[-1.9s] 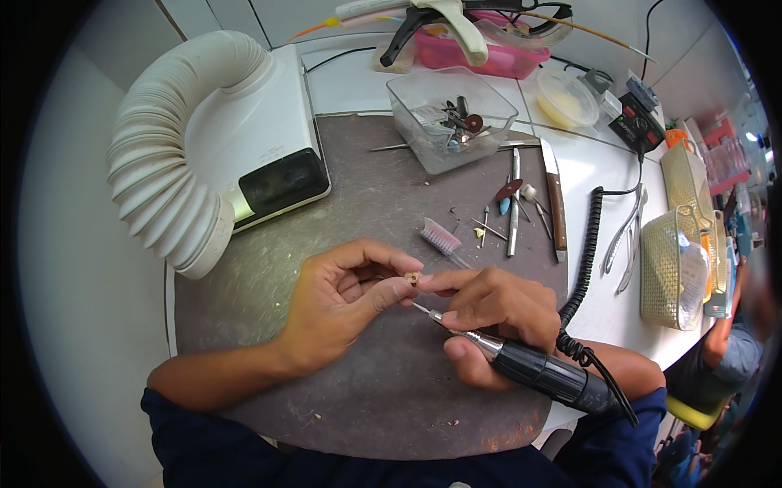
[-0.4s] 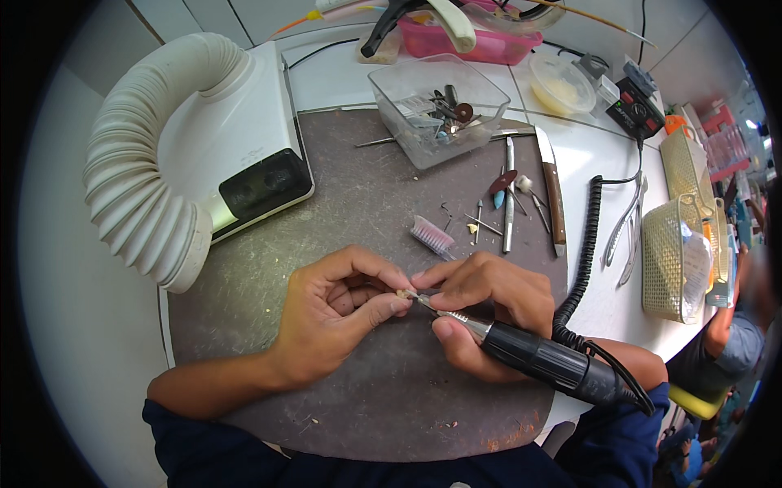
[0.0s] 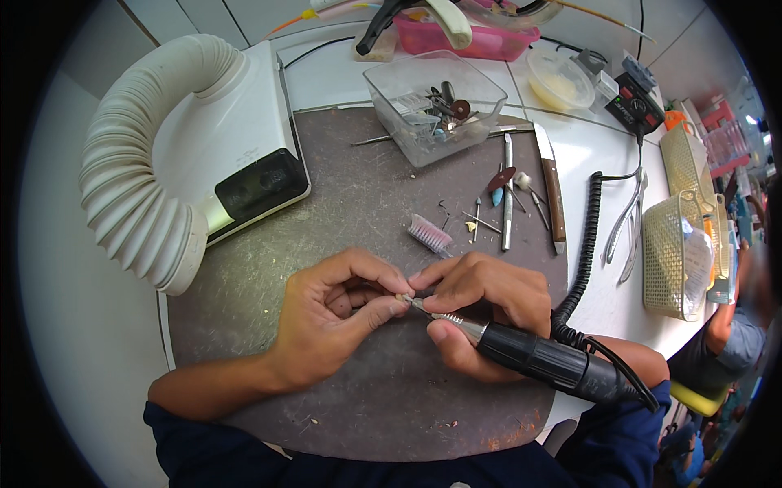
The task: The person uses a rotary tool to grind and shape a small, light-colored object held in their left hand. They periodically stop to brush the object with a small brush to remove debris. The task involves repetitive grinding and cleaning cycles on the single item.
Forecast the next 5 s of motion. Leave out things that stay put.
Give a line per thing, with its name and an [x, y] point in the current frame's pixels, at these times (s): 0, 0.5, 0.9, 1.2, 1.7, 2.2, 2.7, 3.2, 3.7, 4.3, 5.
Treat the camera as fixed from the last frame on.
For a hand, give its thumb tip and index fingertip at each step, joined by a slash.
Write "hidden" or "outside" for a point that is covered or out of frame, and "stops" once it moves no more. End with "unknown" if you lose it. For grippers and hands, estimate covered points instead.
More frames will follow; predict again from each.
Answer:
left hand: [398, 307]/[401, 285] [398, 309]/[401, 287] [395, 307]/[398, 285] [396, 310]/[397, 286] [392, 310]/[394, 284] [391, 306]/[394, 283] [397, 312]/[403, 290] [399, 316]/[406, 297] [397, 313]/[406, 295] [398, 313]/[411, 302] [399, 311]/[411, 300]

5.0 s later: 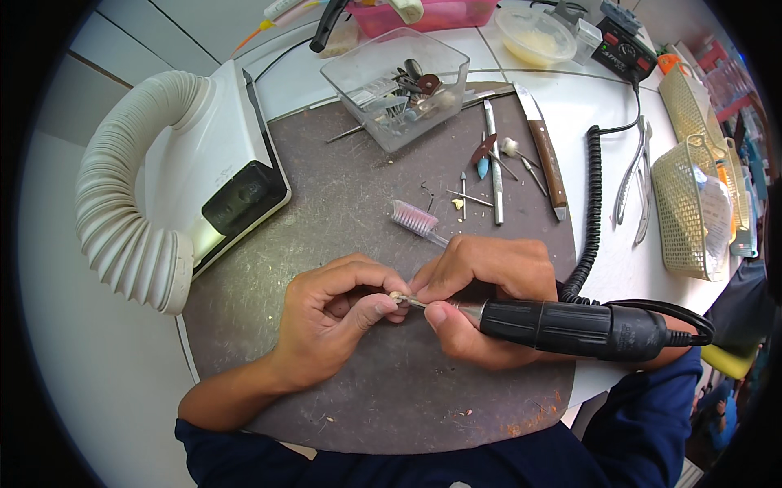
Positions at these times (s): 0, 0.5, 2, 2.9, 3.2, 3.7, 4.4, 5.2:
small ivory dental crown: [396, 296] [396, 297] hidden [389, 258] [394, 267] [382, 260] [387, 256] [381, 251]
black rotary handpiece with coiled cord: [533, 325] [531, 329] [620, 138] [587, 169] stops
purple toothbrush with pink bristles: [430, 235] [430, 235] [430, 235] [489, 246] [496, 366] [483, 307] [540, 270] [426, 285]
left hand: [392, 303]/[404, 290] [392, 305]/[402, 291] [380, 267]/[390, 262] [386, 269]/[396, 246] [392, 277]/[394, 259] [386, 269]/[377, 261] [387, 267]/[377, 260] [372, 257]/[363, 245]
right hand: [432, 310]/[439, 297] [431, 315]/[434, 300] [606, 184]/[606, 171] [526, 257]/[526, 240] [550, 312]/[535, 300] [532, 301]/[513, 273] [572, 282]/[551, 240] [500, 322]/[442, 298]

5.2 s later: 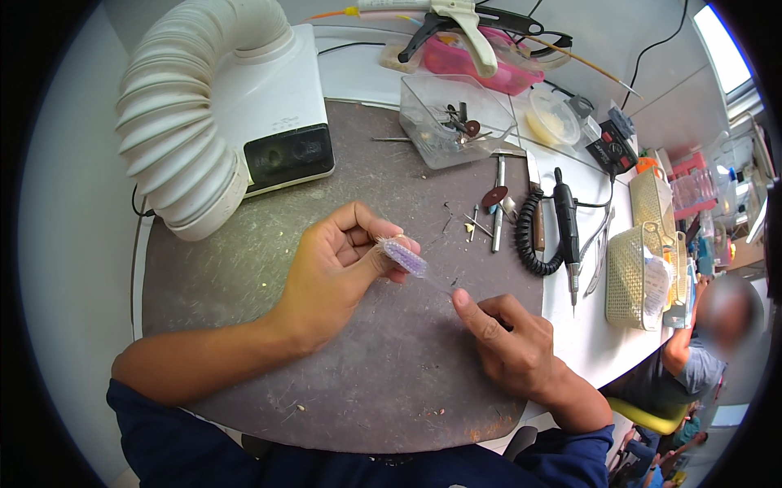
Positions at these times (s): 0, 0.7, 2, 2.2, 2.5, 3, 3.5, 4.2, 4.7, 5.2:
small ivory dental crown: [413, 244] [409, 240] [415, 249] [413, 249] [414, 255] [413, 254] [408, 244] [400, 235] [407, 246] [403, 241]
black rotary handpiece with coiled cord: [568, 229] [568, 229] [568, 229] [568, 229] [568, 229] [568, 229] [568, 229] [568, 229] [568, 229] [591, 219]
purple toothbrush with pink bristles: [437, 284] [487, 271] [504, 285] [510, 297] [485, 286] [516, 279] [491, 280] [476, 264] [459, 291] [459, 291]
left hand: [403, 248]/[393, 236] [409, 250]/[409, 234] [411, 262]/[416, 241] [411, 260]/[416, 241] [414, 267]/[413, 250] [413, 266]/[413, 252] [406, 253]/[407, 226] [401, 245]/[395, 212] [404, 255]/[401, 238] [404, 250]/[410, 231]
right hand: [479, 333]/[449, 297] [510, 315]/[498, 287] [527, 314]/[515, 291] [531, 321]/[522, 305] [528, 322]/[511, 299] [529, 315]/[515, 285] [519, 318]/[505, 289] [510, 306]/[503, 265] [571, 239]/[586, 245] [585, 226]/[580, 258]

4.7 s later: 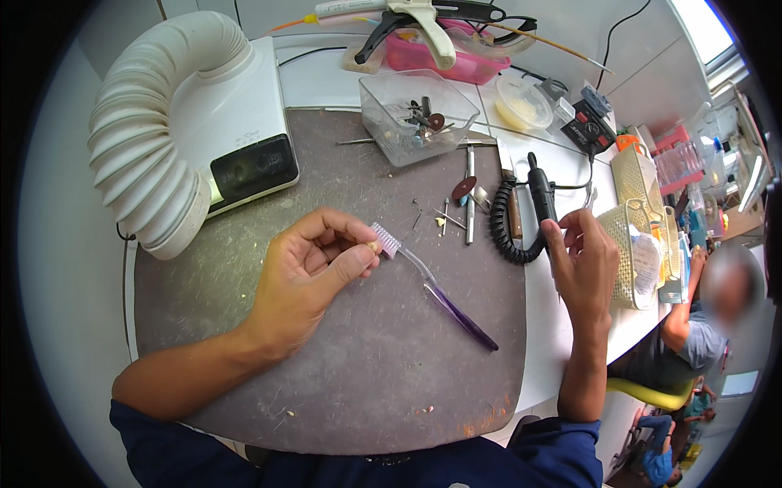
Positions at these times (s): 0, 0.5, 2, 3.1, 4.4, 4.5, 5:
small ivory dental crown: [374, 246] [370, 241] hidden hidden [376, 271] [378, 270] [384, 281]
black rotary handpiece with coiled cord: [544, 207] [569, 203] [509, 315] [495, 316] [520, 278] [498, 278] [469, 272]
purple toothbrush with pink bristles: [434, 287] [434, 287] [462, 236] [449, 209] stops
left hand: [371, 256]/[367, 239] [370, 251]/[377, 231] [383, 267]/[380, 256] [386, 269]/[378, 261] [372, 274]/[374, 261] [373, 273]/[374, 259] [372, 283]/[382, 270]
right hand: [550, 224]/[566, 229] [563, 209]/[563, 242] [491, 281]/[493, 268] [480, 270]/[492, 255] [444, 272]/[448, 234] [424, 271]/[430, 234] [396, 282]/[405, 237]

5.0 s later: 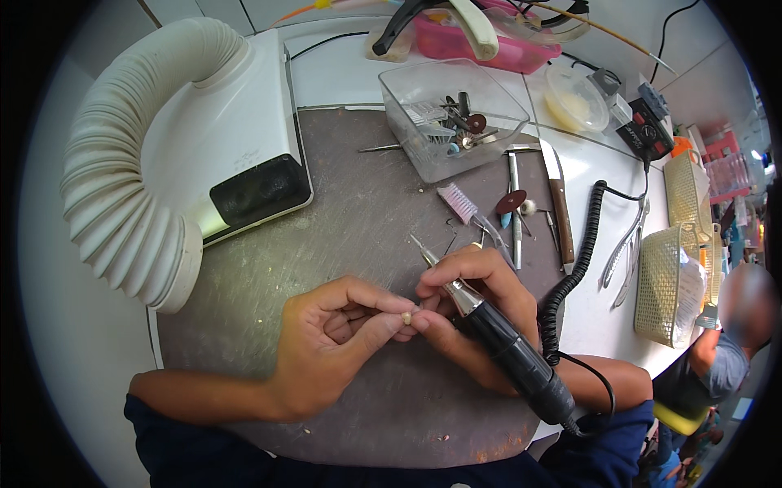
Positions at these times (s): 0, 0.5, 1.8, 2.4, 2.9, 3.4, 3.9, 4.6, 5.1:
small ivory dental crown: [407, 318] [409, 277] [412, 292] [409, 297] [415, 284] [414, 279] [407, 275] [415, 284] [416, 287]
black rotary handpiece with coiled cord: [499, 338] [534, 312] [539, 356] [535, 360] [532, 368] [530, 367] [536, 353] stops
left hand: [393, 321]/[405, 306] [409, 289]/[409, 269] [411, 305]/[408, 280] [411, 308]/[404, 284] [407, 296]/[410, 269] [405, 289]/[408, 267] [401, 282]/[407, 259] [402, 288]/[411, 270] [406, 291]/[411, 274]
right hand: [420, 321]/[432, 274] [469, 300]/[465, 233] [453, 334]/[471, 308] [449, 334]/[463, 315] [451, 349]/[465, 328] [450, 349]/[464, 323] [456, 335]/[469, 306] [455, 328]/[467, 299] [442, 326]/[452, 297]

